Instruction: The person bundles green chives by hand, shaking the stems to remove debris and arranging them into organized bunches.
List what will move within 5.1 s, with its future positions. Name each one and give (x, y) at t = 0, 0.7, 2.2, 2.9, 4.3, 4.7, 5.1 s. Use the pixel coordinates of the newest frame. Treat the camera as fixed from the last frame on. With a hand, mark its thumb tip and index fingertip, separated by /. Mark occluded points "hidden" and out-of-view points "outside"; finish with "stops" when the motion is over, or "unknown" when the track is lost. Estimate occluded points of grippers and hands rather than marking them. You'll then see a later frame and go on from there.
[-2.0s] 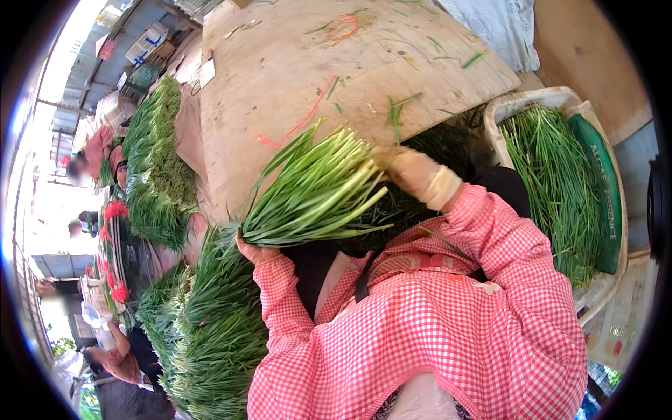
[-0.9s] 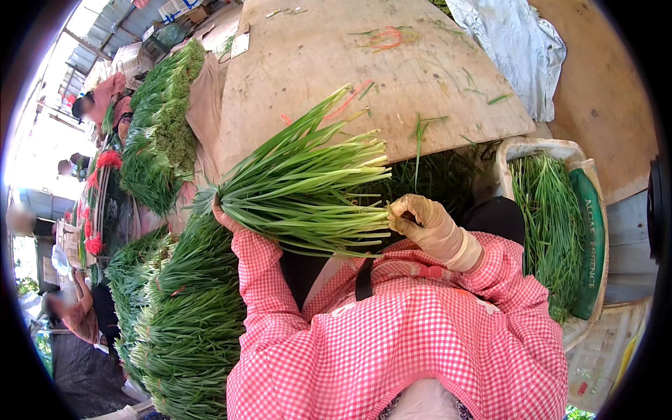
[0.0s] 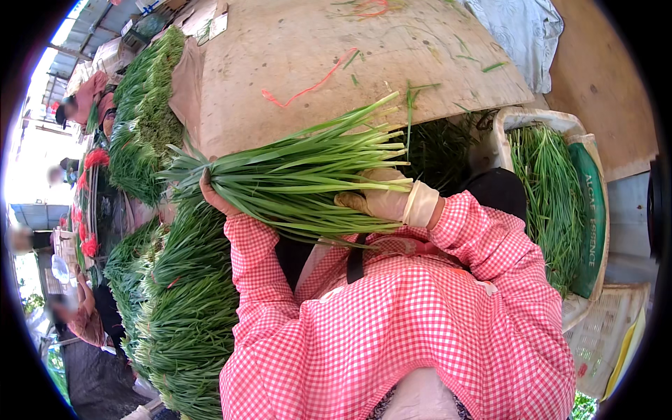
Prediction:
bunch of green chives: (294, 178) (295, 176) (272, 184) (276, 171) (294, 144) (300, 152) (304, 169)
left hand: (205, 170)/(220, 163) (202, 158)/(211, 155) (162, 176)/(167, 162) (179, 166)/(197, 148) (218, 179)/(226, 163) (223, 183)/(227, 168) (220, 190)/(228, 172)
right hand: (338, 198)/(329, 181) (392, 177)/(386, 166) (386, 137)/(393, 135) (411, 112)/(405, 115) (401, 136)/(399, 144) (359, 198)/(355, 201) (367, 160)/(364, 130)

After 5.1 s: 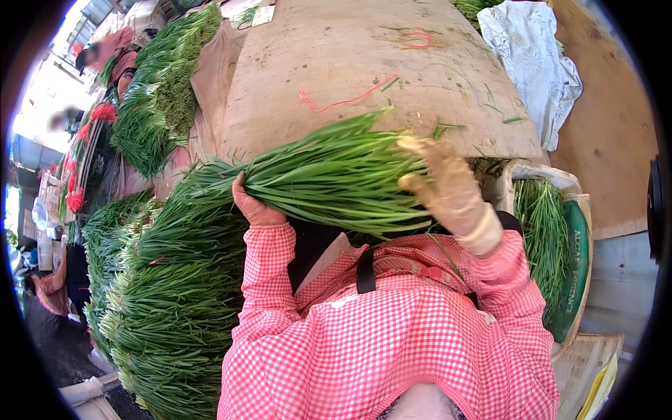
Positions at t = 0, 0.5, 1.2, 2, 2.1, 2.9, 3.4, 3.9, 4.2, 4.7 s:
bunch of green chives: (331, 176) (315, 186) (320, 187) (312, 198) (315, 198) (308, 181) (314, 174) (302, 140) (304, 144) (291, 155)
left hand: (241, 175)/(255, 159) (234, 178)/(248, 163) (228, 181)/(243, 163) (224, 181)/(240, 169) (229, 178)/(243, 166) (246, 148)/(270, 140) (226, 145)/(246, 131) (208, 149)/(225, 131) (216, 153)/(232, 135) (218, 157)/(236, 138)
right hand: (408, 181)/(410, 153) (404, 225)/(402, 214) (408, 180)/(399, 172) (403, 178)/(385, 180) (401, 174)/(389, 174) (361, 174)/(350, 161) (508, 107)/(488, 105) (412, 180)/(406, 157) (421, 164)/(416, 155) (393, 227)/(395, 221)

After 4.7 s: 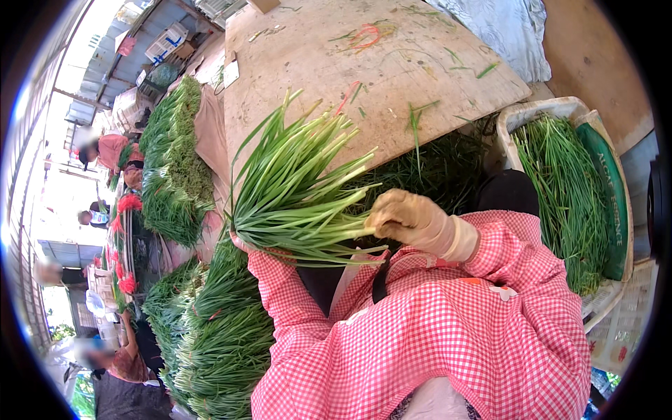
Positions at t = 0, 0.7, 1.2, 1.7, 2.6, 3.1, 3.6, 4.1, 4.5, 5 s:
bunch of green chives: (292, 194) (306, 193) (307, 190) (307, 193) (313, 190) (307, 188) (299, 197) (274, 215) (291, 150) (394, 121)
left hand: (232, 218)/(240, 197) (233, 211)/(242, 188) (231, 216)/(237, 194) (229, 215)/(236, 192) (220, 198)/(231, 181) (216, 197)/(226, 179) (202, 202)/(217, 185) (191, 192)/(203, 184) (266, 116)/(279, 110) (357, 42)/(383, 54)
right hand: (381, 231)/(380, 225) (391, 145)/(381, 148) (378, 204)/(370, 194) (396, 203)/(384, 204) (407, 141)/(397, 146) (407, 148)/(407, 144) (427, 148)/(430, 143) (428, 183)/(429, 182) (380, 188)/(353, 124) (406, 143)/(386, 137)

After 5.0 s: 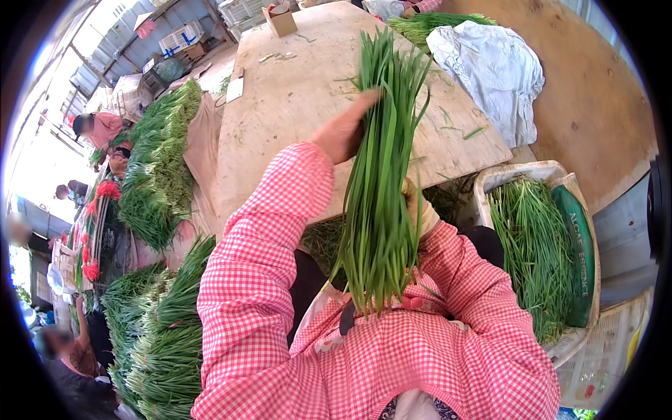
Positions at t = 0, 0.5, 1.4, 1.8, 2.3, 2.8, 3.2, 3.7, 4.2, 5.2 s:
bunch of green chives: (381, 173) (370, 188) (376, 191) (378, 188) (376, 185) (359, 185) (364, 182) (379, 182) (379, 183) (372, 185)
left hand: (364, 95)/(383, 109) (344, 223)/(379, 222) (381, 243)/(385, 231) (379, 243)/(383, 230) (383, 247)/(386, 232) (378, 244)/(379, 239) (379, 242)/(385, 238) (375, 240)/(386, 238) (377, 238)/(373, 228) (363, 235)/(389, 229)
right hand: (389, 194)/(372, 186) (390, 161)/(386, 177) (387, 244)/(380, 238) (391, 252)/(389, 244) (393, 250)/(389, 247) (484, 127)/(448, 130) (406, 212)/(403, 202) (383, 240)/(380, 242) (379, 243)/(379, 235) (379, 267)/(385, 294)

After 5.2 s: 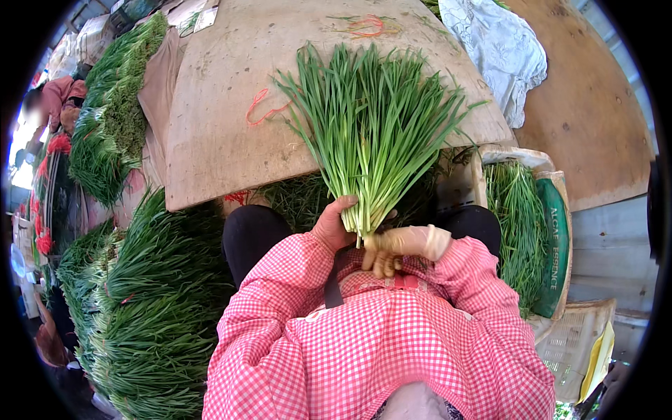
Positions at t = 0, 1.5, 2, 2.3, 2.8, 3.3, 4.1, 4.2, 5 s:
left hand: (352, 197)/(379, 191) (370, 204)/(382, 198) (366, 202)/(382, 199) (365, 201)/(382, 198) (366, 202)/(382, 198) (360, 199)/(384, 196) (354, 201)/(378, 196) stops
right hand: (371, 239)/(370, 268) (375, 160)/(385, 155) (378, 149)/(381, 155) (467, 133)/(450, 143) (368, 136)/(353, 119) (383, 153)/(374, 147) (362, 167)/(355, 161) (360, 168)/(353, 163) (352, 186)/(359, 181)

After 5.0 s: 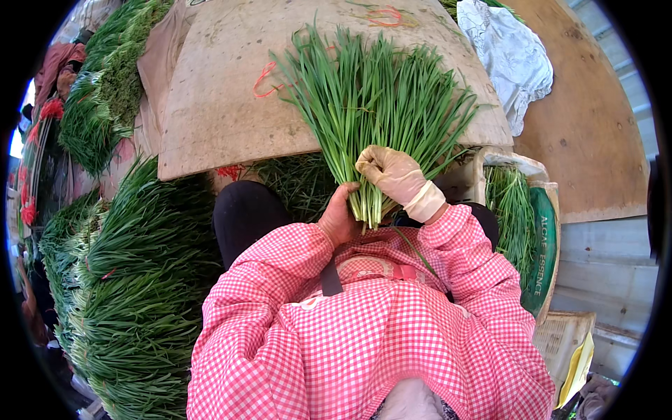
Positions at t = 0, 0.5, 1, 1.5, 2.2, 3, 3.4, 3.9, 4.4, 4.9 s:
left hand: (359, 182)/(385, 183) (357, 182)/(385, 183) (360, 181)/(385, 183) (358, 177)/(385, 179) (360, 174)/(384, 179) (374, 186)/(390, 190) (372, 185)/(389, 190) (363, 175)/(390, 186) stops
right hand: (360, 169)/(366, 166) (365, 168)/(373, 166) (362, 163)/(365, 156) (359, 162)/(366, 163) (393, 180)/(388, 178) (495, 179)/(476, 189) (391, 235)/(401, 238) (571, 234)/(550, 240) (395, 206)/(401, 200) (403, 269)/(406, 270)

